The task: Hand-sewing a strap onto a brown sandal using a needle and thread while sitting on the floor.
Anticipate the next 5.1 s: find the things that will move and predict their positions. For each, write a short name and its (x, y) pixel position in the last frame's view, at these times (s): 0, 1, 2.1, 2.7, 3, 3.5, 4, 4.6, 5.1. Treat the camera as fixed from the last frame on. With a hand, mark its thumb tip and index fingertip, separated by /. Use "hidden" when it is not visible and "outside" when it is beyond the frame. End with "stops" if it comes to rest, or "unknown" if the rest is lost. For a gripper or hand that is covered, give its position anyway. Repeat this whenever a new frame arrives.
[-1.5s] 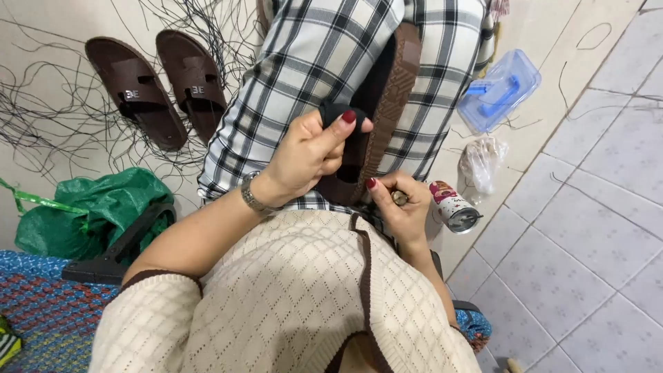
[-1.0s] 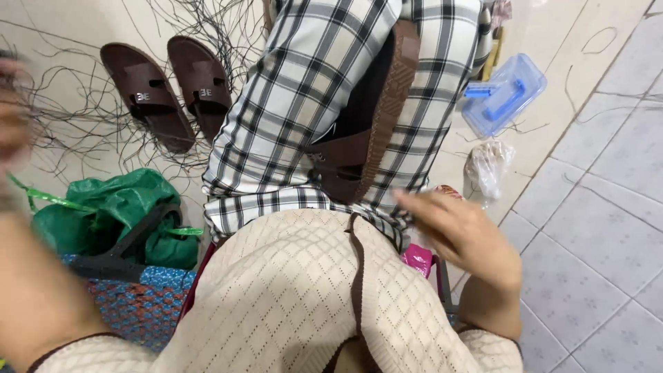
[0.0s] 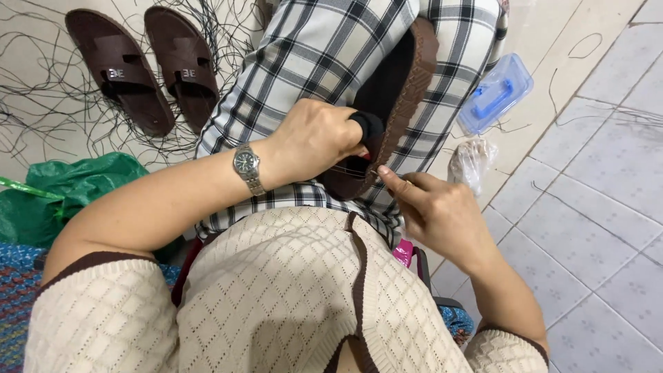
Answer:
sewing awl with wooden handle: (402, 181) (404, 181) (394, 174) (409, 194) (417, 204) (438, 206) (628, 235) (405, 199) (408, 199)
black sewing thread: (352, 171) (351, 172) (367, 173) (367, 188) (376, 184) (401, 194) (526, 203) (340, 195) (367, 166)
left hand: (363, 145)/(340, 144) (366, 156)/(338, 146) (337, 204)/(357, 186) (339, 195)/(346, 186) (355, 181)/(356, 167) (350, 177)/(353, 170) (118, 12)/outside (303, 204)/(275, 210) (357, 121)/(360, 143)
right hand: (409, 199)/(382, 169) (403, 192)/(380, 177) (387, 181)/(378, 160) (435, 219)/(404, 176) (386, 209)/(382, 199) (416, 209)/(411, 209) (637, 215)/(623, 217) (377, 193)/(380, 182) (374, 193)/(375, 193)

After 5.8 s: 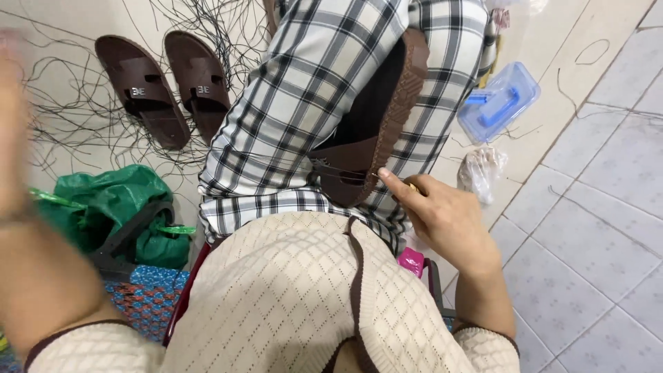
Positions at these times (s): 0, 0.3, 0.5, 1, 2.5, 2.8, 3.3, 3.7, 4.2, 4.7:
sewing awl with wooden handle: (411, 188) (407, 187) (409, 192) (398, 181) (383, 174) (387, 160) (385, 155) (385, 165) (422, 207) (410, 188)
black sewing thread: (337, 169) (347, 176) (356, 173) (356, 174) (354, 172) (347, 170) (348, 169) (349, 172) (387, 192) (336, 173)
left hand: (158, 88)/(136, 102) (350, 161)/(327, 154) (359, 150)/(344, 151) (365, 154)/(342, 149) (344, 181)/(322, 182) (327, 173)/(318, 173) (332, 182)/(315, 182) (329, 186)/(336, 178) (341, 195)/(359, 180) (274, 109)/(257, 89)
right hand: (408, 197)/(382, 167) (411, 205)/(379, 167) (413, 208)/(387, 165) (408, 197)/(385, 176) (390, 179)/(384, 168) (396, 166)/(355, 148) (384, 157)/(355, 142) (384, 162)/(360, 147) (438, 215)/(424, 161) (408, 195)/(384, 168)

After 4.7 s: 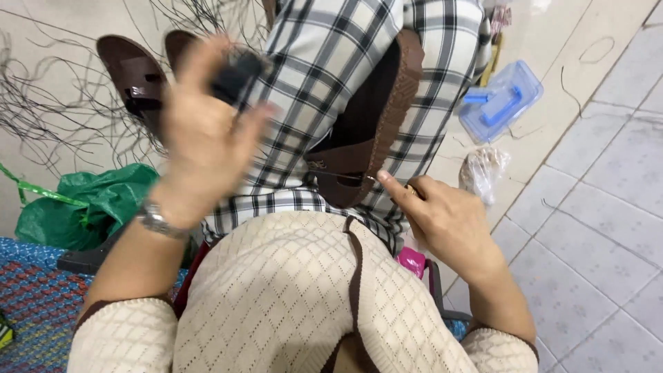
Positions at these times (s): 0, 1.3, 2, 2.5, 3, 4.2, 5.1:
sewing awl with wooden handle: (409, 189) (407, 193) (397, 184) (391, 173) (394, 172) (391, 169) (424, 202)
black sewing thread: (334, 174) (354, 174) (352, 175) (353, 176) (352, 176) (354, 177) (383, 184)
left hand: (271, 110)/(254, 91) (354, 148)/(337, 155) (353, 154)/(335, 152) (343, 178)/(324, 177) (331, 181)/(316, 179) (329, 207)/(338, 199) (355, 181)/(360, 162)
right hand: (408, 195)/(383, 168) (422, 193)/(387, 165) (400, 188)/(379, 170) (397, 178)/(359, 155) (397, 177)/(359, 153) (390, 174)/(359, 151) (393, 203)/(393, 189)

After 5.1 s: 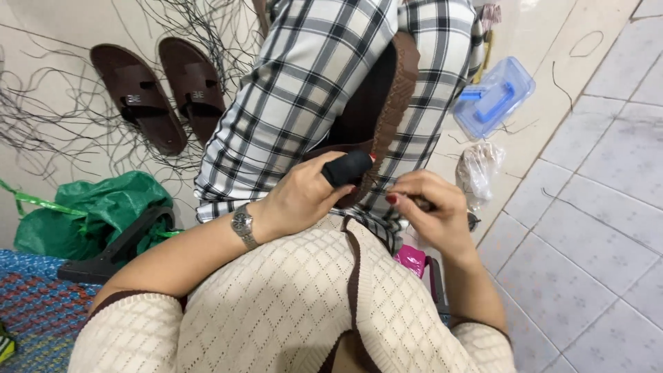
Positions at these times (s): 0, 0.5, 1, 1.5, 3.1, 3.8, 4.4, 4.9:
brown sandal: (376, 116) (377, 128) (379, 133) stops
sewing awl with wooden handle: (421, 203) (445, 196) (551, 188) (656, 203) (494, 171) (451, 172) (417, 173) (422, 170)
black sewing thread: (380, 186) (402, 179) (450, 162) (495, 189) (348, 158) (336, 185) (355, 176) (355, 176)
left hand: (352, 184)/(356, 165) (357, 183)/(355, 175) (231, 114)/(219, 81) outside (244, 160)/(245, 158) (232, 184)/(256, 152) outside/(288, 343) outside
right hand: (390, 205)/(390, 191) (415, 199)/(427, 211) (608, 186)/(585, 149) (641, 199)/(659, 186) (461, 160)/(488, 136) (384, 238)/(377, 236) (410, 178)/(413, 148) (409, 166)/(412, 149)

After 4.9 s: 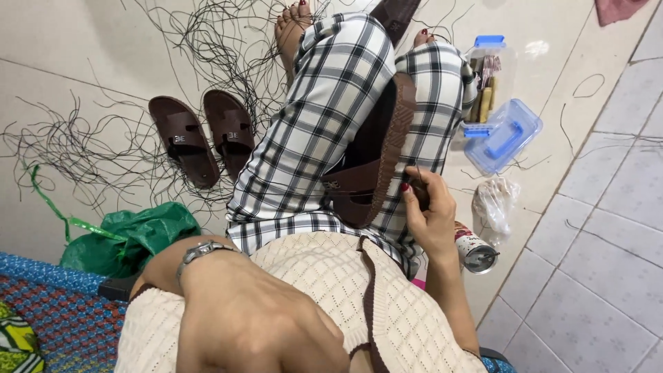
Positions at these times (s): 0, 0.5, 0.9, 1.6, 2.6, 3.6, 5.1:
sewing awl with wooden handle: (418, 192) (418, 194) (419, 193) (418, 192) (418, 192) (411, 201) (394, 187)
left hand: outside outside (266, 372)/(323, 369) (295, 362)/(335, 339) (356, 216)/(360, 201) (353, 183)/(335, 183) (354, 165)/(340, 168)
right hand: (407, 189)/(409, 173) (405, 192)/(409, 173) (406, 191)/(410, 172) (405, 191)/(408, 172) (406, 188)/(408, 175) (407, 208)/(384, 192) (404, 196)/(365, 174)

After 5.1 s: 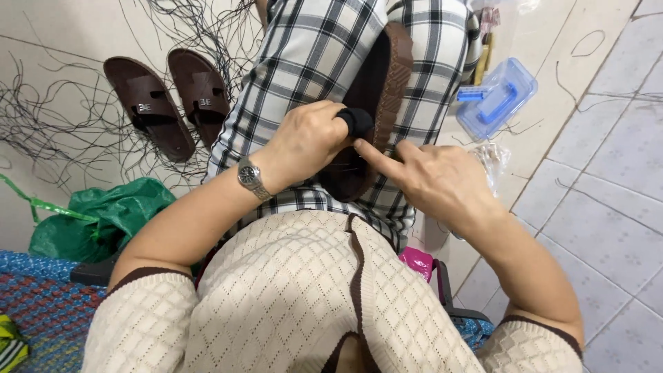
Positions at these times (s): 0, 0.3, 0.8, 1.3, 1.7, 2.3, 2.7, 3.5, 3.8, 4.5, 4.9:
brown sandal: (376, 109) (373, 90) (374, 109) (371, 111) (381, 109) (376, 114) (375, 98) (377, 121) (372, 121) (376, 106) (376, 106)
sewing awl with wooden handle: (396, 157) (392, 140) (392, 132) (389, 144) (412, 170) (401, 182) (438, 182) (451, 175) (418, 191) (643, 145) hidden
black sewing thread: (347, 163) hidden hidden hidden (362, 162) (356, 172) (387, 152) (394, 159) (352, 159) (444, 155) (355, 148)
left hand: (350, 132)/(334, 136) (347, 167)/(325, 166) (346, 173)/(350, 159) (346, 172)/(346, 160) (349, 176)/(358, 161) (357, 153)/(347, 153) (349, 156)/(351, 134) (349, 166)/(340, 155) (323, 160)/(313, 152) (139, 76)/(122, 75) (294, 153)/(277, 129)
right hand: (406, 166)/(363, 142) (393, 150)/(356, 126) (402, 143)/(361, 116) (408, 153)/(365, 127) (434, 174)/(385, 126) (412, 183)/(390, 165) (408, 193)/(409, 165) (427, 177)/(419, 177) (394, 199)/(379, 188) (647, 128)/(649, 133) (584, 112)/(585, 102)

